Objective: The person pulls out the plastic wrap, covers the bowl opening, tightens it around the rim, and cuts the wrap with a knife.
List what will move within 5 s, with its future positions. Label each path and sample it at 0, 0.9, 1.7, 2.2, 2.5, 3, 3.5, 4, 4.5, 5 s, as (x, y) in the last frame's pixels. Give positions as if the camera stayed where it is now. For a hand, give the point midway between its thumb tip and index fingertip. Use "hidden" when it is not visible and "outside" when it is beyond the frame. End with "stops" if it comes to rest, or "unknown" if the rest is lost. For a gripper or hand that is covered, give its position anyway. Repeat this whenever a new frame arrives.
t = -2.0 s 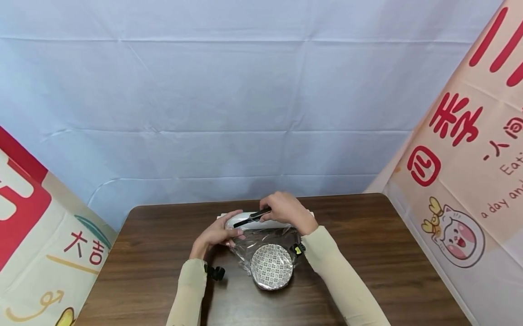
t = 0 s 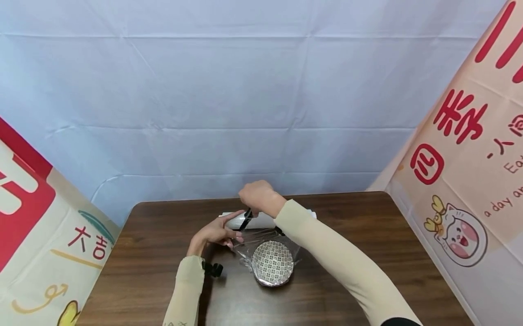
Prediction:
utility knife: (249, 214) (279, 210) (289, 200) (283, 208) (274, 214) (270, 215) (278, 212) (284, 214) (295, 213) (307, 210)
left hand: (247, 221) (247, 221) (271, 215) (272, 221) (272, 220) (271, 222) stops
right hand: (259, 212) (289, 214) (297, 204) (292, 212) (283, 217) (282, 217) (291, 216) (295, 218) (305, 218) (315, 216)

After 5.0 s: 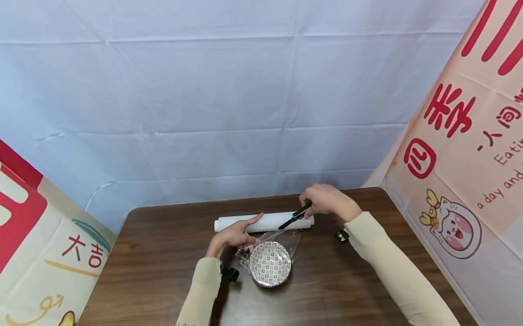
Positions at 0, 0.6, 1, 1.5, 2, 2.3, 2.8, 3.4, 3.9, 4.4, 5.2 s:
utility knife: (303, 210) (304, 213) (311, 211) (322, 213) (351, 209) (347, 210) (344, 236) (340, 246) (340, 251) (342, 253) (343, 254)
left hand: (268, 226) (267, 227) (266, 227) (266, 228) (268, 225) (260, 221) (242, 240) (248, 262) (247, 265) (247, 260) (243, 260)
right hand: (312, 216) (315, 218) (319, 217) (333, 217) (360, 213) (356, 214) (348, 237) (341, 245) (341, 251) stops

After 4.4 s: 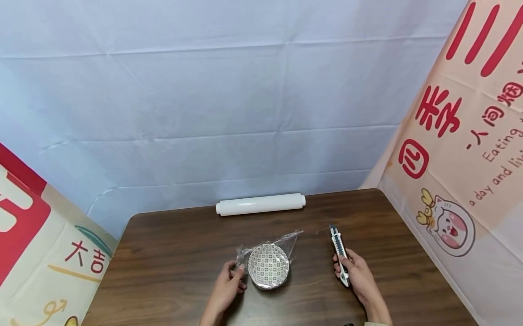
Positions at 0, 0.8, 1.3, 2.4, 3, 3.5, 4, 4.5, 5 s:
left hand: (246, 262) (243, 262) (246, 253) (240, 236) (238, 232) (240, 230) (238, 225) (238, 226) (229, 225)
right hand: (342, 253) (342, 253) (348, 254) (299, 232) (298, 224) (297, 219) (301, 213) (306, 211) (306, 215)

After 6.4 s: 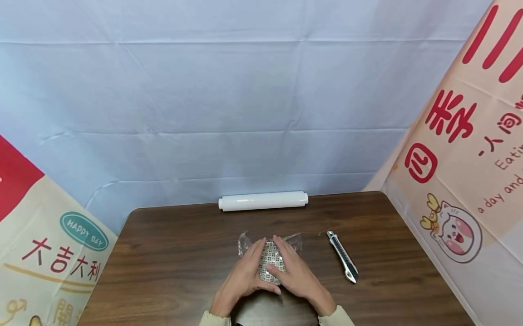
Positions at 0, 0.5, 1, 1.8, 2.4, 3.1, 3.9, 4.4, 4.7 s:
left hand: (278, 263) (279, 261) (279, 260) (276, 257) (278, 242) (272, 246) (269, 246) (268, 246) (269, 239)
right hand: (276, 249) (275, 249) (274, 245) (276, 247) (277, 245) (278, 248) (278, 250) (276, 248) (281, 238)

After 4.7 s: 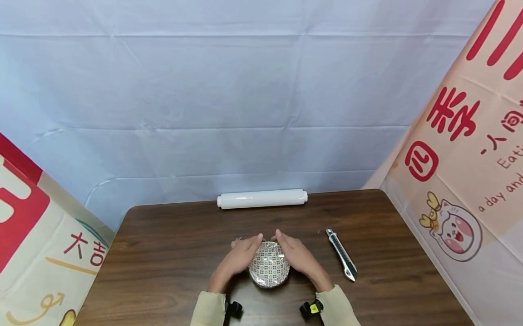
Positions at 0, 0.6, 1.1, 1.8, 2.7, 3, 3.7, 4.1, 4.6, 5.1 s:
patterned bowl: (269, 264) (269, 264) (268, 263) (268, 264) (268, 264) (268, 264) (266, 258) (263, 251) stops
clear sheet of plastic wrap: (269, 258) (269, 259) (268, 259) (268, 259) (268, 260) (268, 260) (266, 254) (263, 248) stops
left hand: (268, 237) (263, 251) (260, 257) (262, 263) (262, 265) (262, 271) (260, 261) (257, 255) (260, 255) (250, 245)
right hand: (280, 235) (285, 253) (285, 256) (287, 258) (287, 259) (287, 259) (286, 252) (282, 245) (283, 247) (285, 240)

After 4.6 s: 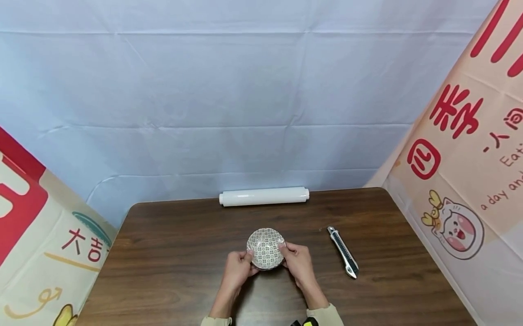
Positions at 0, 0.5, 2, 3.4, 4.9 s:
left hand: (261, 253) (252, 242) (253, 239) (253, 242) (255, 247)

